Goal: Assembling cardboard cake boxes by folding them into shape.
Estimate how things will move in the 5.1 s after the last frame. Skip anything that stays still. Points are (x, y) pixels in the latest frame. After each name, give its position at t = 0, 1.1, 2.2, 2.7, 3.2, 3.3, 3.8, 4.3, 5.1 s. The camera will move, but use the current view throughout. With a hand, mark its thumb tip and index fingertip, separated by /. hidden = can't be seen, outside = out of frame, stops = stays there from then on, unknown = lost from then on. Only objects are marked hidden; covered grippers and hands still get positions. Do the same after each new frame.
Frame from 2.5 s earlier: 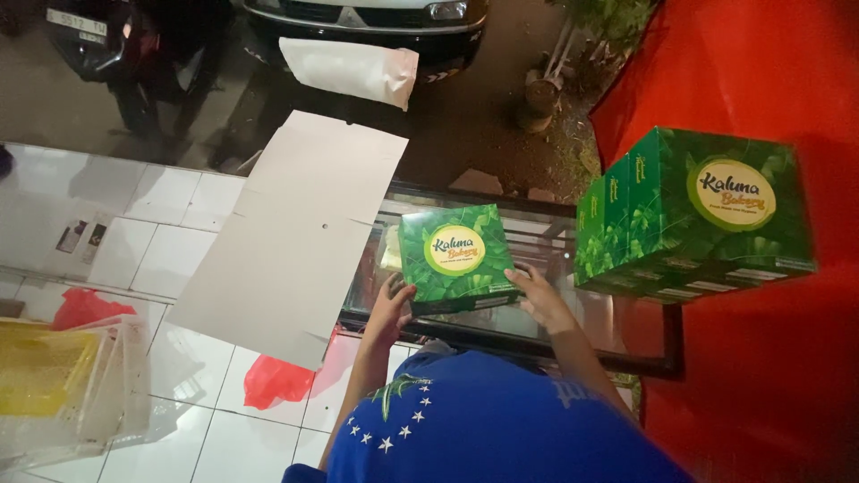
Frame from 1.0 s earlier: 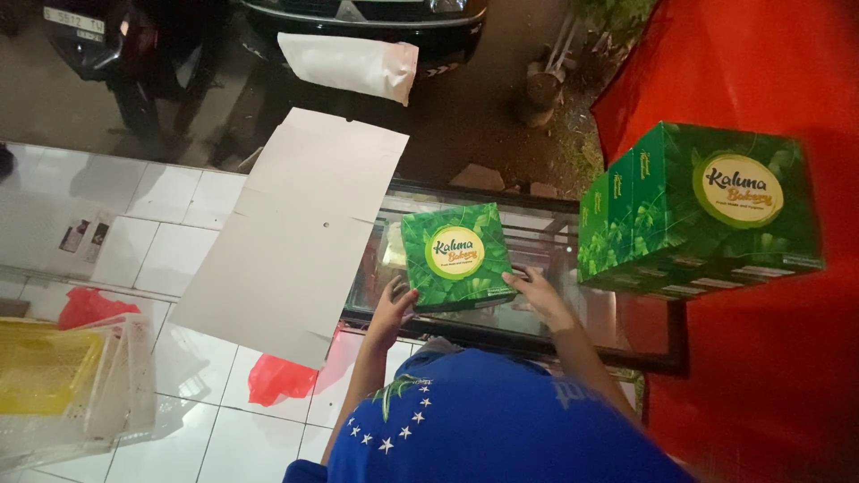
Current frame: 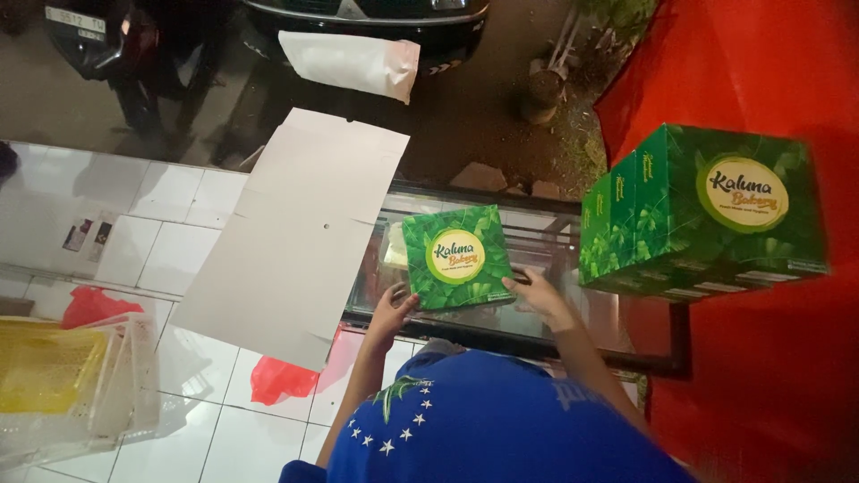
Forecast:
green Kaluna Bakery cake box: (456, 258) (458, 231) (748, 167) (516, 235) (538, 222) (536, 219) (557, 222) (564, 230) (551, 228)
left hand: (415, 296)/(404, 284) (407, 290)/(407, 273) (465, 283)/(460, 256) (487, 265)/(468, 251) (499, 243)/(483, 232) (498, 239)/(481, 228) (495, 249)/(483, 242) (375, 297)/(346, 274) (332, 283)/(330, 288)
right hand: (502, 279)/(511, 267) (524, 264)/(524, 243) outside (577, 262)/(580, 258) (577, 283)/(588, 276) (576, 283)/(584, 277) (566, 294)/(569, 294) (511, 272)/(538, 249) (521, 285)/(532, 252)

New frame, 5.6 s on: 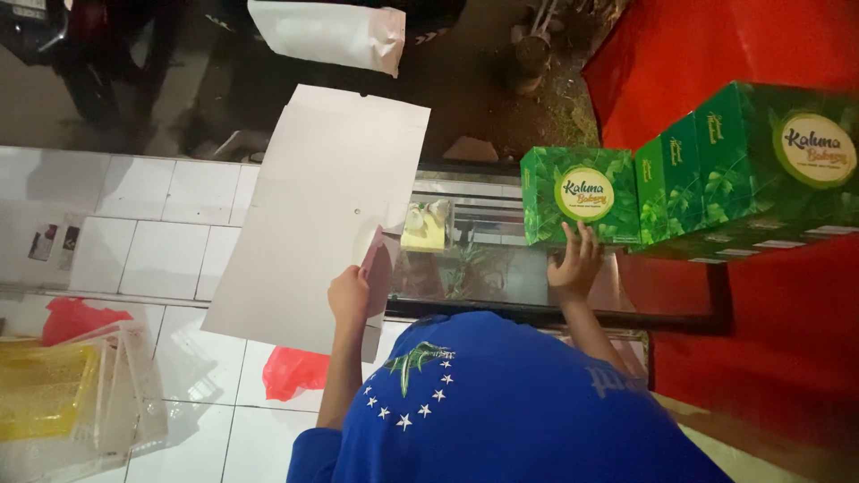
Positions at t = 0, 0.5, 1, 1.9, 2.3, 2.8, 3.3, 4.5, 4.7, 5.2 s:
cardboard cake box blank, white with green print: (326, 221) (330, 221) (327, 220) (329, 223) (327, 222) (301, 208) (325, 225) (328, 228) (325, 225) (323, 201)
stack of flat cardboard box blanks: (326, 221) (326, 221) (326, 221) (326, 221) (326, 221) (300, 207) (324, 224) hidden hidden (300, 228)
left hand: (362, 268)/(360, 276) (362, 267)/(357, 273) (387, 274)/(367, 254) (394, 271)/(380, 242) (380, 252)/(376, 245) (333, 238)/(325, 240) (355, 252)/(338, 245) (258, 266)/(244, 267) (256, 258)/(246, 263) (277, 277)/(266, 287)

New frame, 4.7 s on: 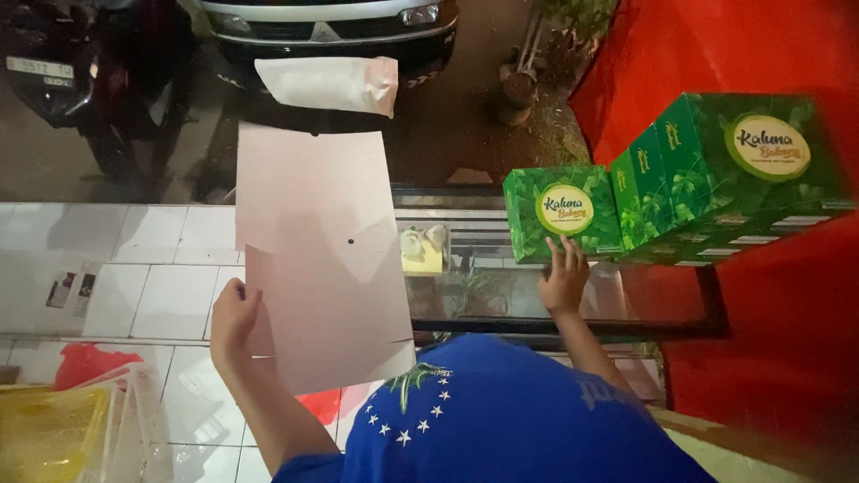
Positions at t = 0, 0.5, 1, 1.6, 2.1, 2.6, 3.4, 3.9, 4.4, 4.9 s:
cardboard cake box blank, white with green print: (322, 255) (315, 229) (347, 206) (412, 227) (413, 226) (412, 225) (419, 231) (423, 231) (417, 226) (416, 222)
left hand: (258, 291)/(249, 297) (276, 304)/(267, 315) (287, 269)/(272, 271) (424, 330)/(431, 298) (423, 324)/(427, 311) (417, 310)/(408, 312) (434, 291)/(430, 267) (438, 327)/(427, 290) (430, 331)/(426, 294) (397, 298)/(399, 294)
right hand: (544, 272)/(550, 238) (548, 269)/(551, 237) (546, 269)/(549, 237) (543, 268)/(545, 234) (484, 283)/(483, 261) (463, 298)/(454, 294) (441, 314)/(434, 280) (438, 330)/(436, 283) (443, 311)/(436, 290) (459, 290)/(443, 280)

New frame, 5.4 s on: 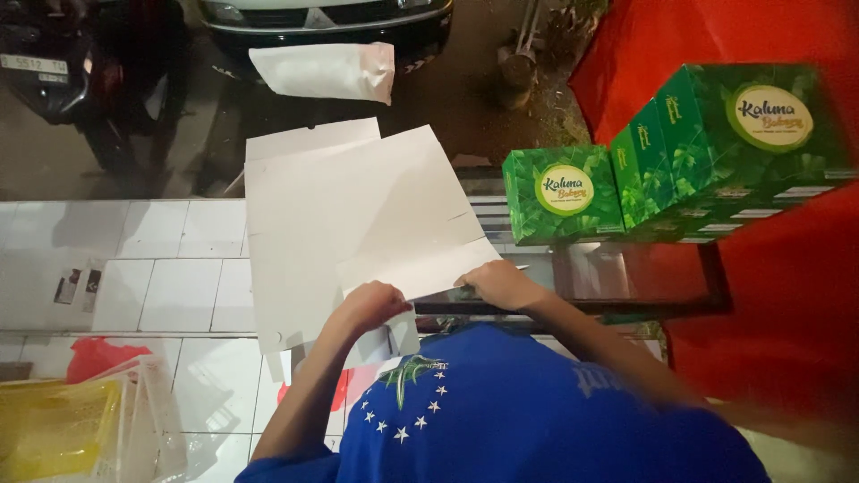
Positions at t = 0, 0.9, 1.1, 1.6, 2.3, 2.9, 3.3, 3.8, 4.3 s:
cardboard cake box blank, white with green print: (411, 221) (431, 218) (440, 216) (433, 263) (432, 265) (432, 265) (430, 262) (428, 263) (404, 263)
left hand: (407, 305)/(395, 308) (420, 238)/(434, 238) (411, 241)/(416, 246) (407, 263)/(377, 249) (423, 276)/(404, 250) (412, 264)/(382, 258) (375, 266)/(369, 276) (397, 266)/(395, 271) (374, 267)/(373, 262)
right hand: (478, 287)/(461, 284) (489, 218)/(466, 207) (486, 219)/(476, 217) (454, 253)/(467, 248) (461, 282)/(466, 254) (485, 313)/(479, 295) (474, 267)/(473, 254) (475, 251)/(447, 259) (438, 256)/(435, 257)

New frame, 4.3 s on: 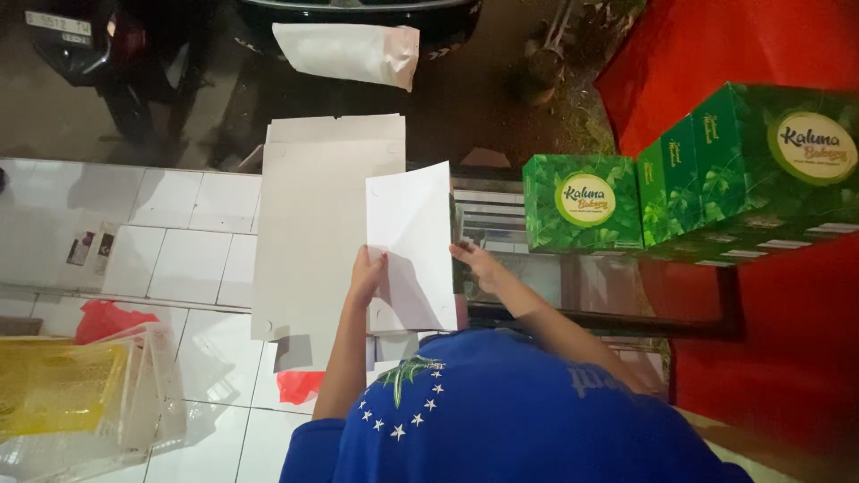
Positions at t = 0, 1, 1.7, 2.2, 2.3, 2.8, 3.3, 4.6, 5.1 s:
cardboard cake box blank, white with green print: (415, 251) (431, 251) (434, 250) (426, 245) (424, 244) (432, 240) (472, 236) (436, 237) (440, 239)
left hand: (385, 253)/(383, 246) (412, 261)/(387, 235) (397, 247)/(371, 241) (388, 243)/(367, 245) (383, 242)/(362, 243) (401, 248)/(395, 234) (394, 264)/(352, 251) (352, 223)/(333, 208) (358, 222)/(333, 203)
right hand: (451, 246)/(447, 247) (465, 262)/(473, 234) (492, 267)/(497, 248) (489, 240)/(481, 236) (483, 237)/(475, 233) (476, 235)/(487, 223) (599, 196)/(569, 204) (520, 247)/(514, 234) (522, 249)/(543, 221)

